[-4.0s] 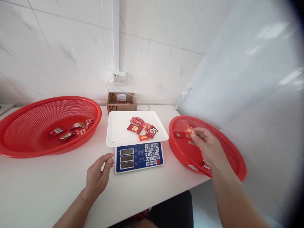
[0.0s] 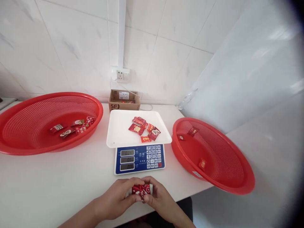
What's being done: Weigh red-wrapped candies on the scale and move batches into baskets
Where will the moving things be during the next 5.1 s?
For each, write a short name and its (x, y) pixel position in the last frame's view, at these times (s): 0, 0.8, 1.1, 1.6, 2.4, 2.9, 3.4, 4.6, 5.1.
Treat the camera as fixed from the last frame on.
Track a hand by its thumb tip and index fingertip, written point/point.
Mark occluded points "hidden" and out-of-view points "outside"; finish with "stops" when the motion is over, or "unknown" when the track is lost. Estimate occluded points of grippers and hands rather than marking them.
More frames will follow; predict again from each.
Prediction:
red candy packet with white ends: (142, 191) (143, 197) (144, 195) (135, 163) (135, 132) (135, 136) (128, 136) (137, 134) (137, 135)
left hand: (140, 197)/(146, 189) (144, 199)/(144, 199) (145, 200)/(146, 192) (136, 164)/(134, 159) (141, 133)/(138, 129) (141, 128)/(139, 124) (129, 136)/(127, 133) (140, 132)/(138, 132) (149, 140)/(151, 139)
right hand: (145, 197)/(139, 183) (144, 201)/(144, 204) (144, 193)/(143, 202) (157, 186)/(150, 189) (157, 191)/(150, 191) stops

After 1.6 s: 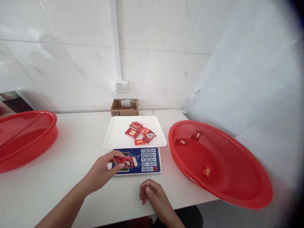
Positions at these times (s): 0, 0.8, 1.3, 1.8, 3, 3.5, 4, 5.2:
red candy packet with white ends: (123, 162) (127, 135) (129, 139) (122, 138) (130, 137) stops
small orange-red candy with gold print: (140, 142) (140, 142) (140, 142) (140, 142) (140, 142) (143, 141) (137, 130) hidden
left hand: (123, 162)/(124, 159) (133, 136)/(132, 133) (135, 131)/(134, 128) (122, 138)/(122, 136) (132, 135)/(131, 135) (141, 142)/(144, 142) (137, 133)/(139, 128) (149, 132)/(148, 128)

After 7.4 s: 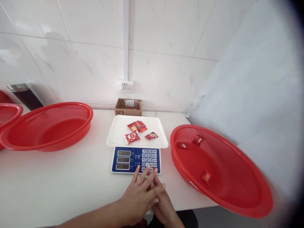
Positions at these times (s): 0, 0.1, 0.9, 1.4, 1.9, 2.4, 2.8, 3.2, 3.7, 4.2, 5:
red candy packet with white ends: (132, 137) (132, 137) (132, 137) (133, 135) (106, 124) (50, 139) stops
dark red candy packet with gold emblem: (133, 127) (133, 127) (133, 127) (133, 127) (133, 127) (133, 127) (134, 129) (116, 122) (86, 127) (44, 134) (44, 134)
red candy packet with pale lettering: (139, 125) (139, 125) (139, 125) (139, 125) (139, 125) (139, 125) (139, 125) (139, 125) (139, 125) (141, 124) (74, 111)
left hand: (152, 194)/(166, 184) (150, 192)/(163, 181) (115, 169)/(117, 153) (136, 140)/(136, 127) (108, 125)/(106, 119) (99, 124)/(100, 120) (130, 132)/(134, 129) (112, 124)/(115, 122) (73, 118)/(75, 118) (135, 127)/(144, 125) (76, 111)/(76, 109)
right hand: (153, 180)/(148, 168) (152, 179)/(146, 168) (166, 135)/(169, 126) (180, 164)/(180, 156) stops

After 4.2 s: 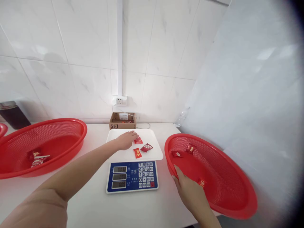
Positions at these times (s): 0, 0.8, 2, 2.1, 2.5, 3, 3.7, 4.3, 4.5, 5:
red candy packet with pale lettering: (137, 137) (69, 128) hidden hidden hidden hidden hidden hidden hidden hidden
small orange-red candy with gold print: (139, 141) (139, 141) (139, 141) (139, 141) (139, 141) (139, 141) (142, 141) (91, 132) (68, 135) (54, 155)
small orange-red candy with gold print: (137, 153) (137, 153) (137, 152) (138, 153) (119, 142) (94, 147) (54, 155) hidden hidden hidden
left hand: (131, 141)/(139, 137) (71, 128)/(71, 125) (141, 154)/(137, 151) (141, 154)/(137, 152) (122, 143)/(120, 142) (72, 136)/(72, 133) (143, 142)/(142, 138) (91, 133)/(92, 130) (70, 134)/(72, 133) (134, 146)/(134, 143)

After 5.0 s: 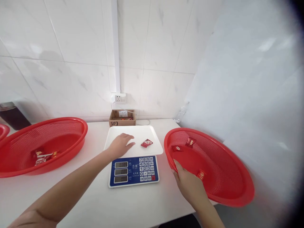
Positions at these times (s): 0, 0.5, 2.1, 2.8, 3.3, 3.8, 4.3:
dark red candy packet with white label: (147, 143) (148, 141) hidden (58, 152) stops
left hand: (134, 142)/(134, 139) (143, 140)/(148, 142) (79, 137)/(72, 122) (163, 187)/(185, 184) (160, 189)/(192, 199) (163, 213)/(170, 210) outside
right hand: (176, 169)/(175, 162) (176, 168)/(176, 160) (176, 167)/(174, 162) (167, 194)/(160, 178) (164, 205)/(166, 196) (158, 202)/(152, 203) unknown

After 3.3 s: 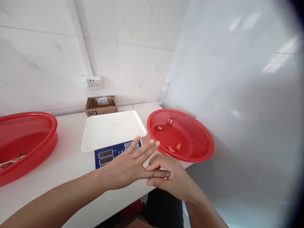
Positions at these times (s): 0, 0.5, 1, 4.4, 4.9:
left hand: (144, 168)/(171, 170) (147, 187)/(153, 183) (156, 221)/(179, 211) (130, 187)/(144, 174) (132, 203)/(144, 210)
right hand: (146, 183)/(148, 174) (140, 182)/(136, 184) unknown

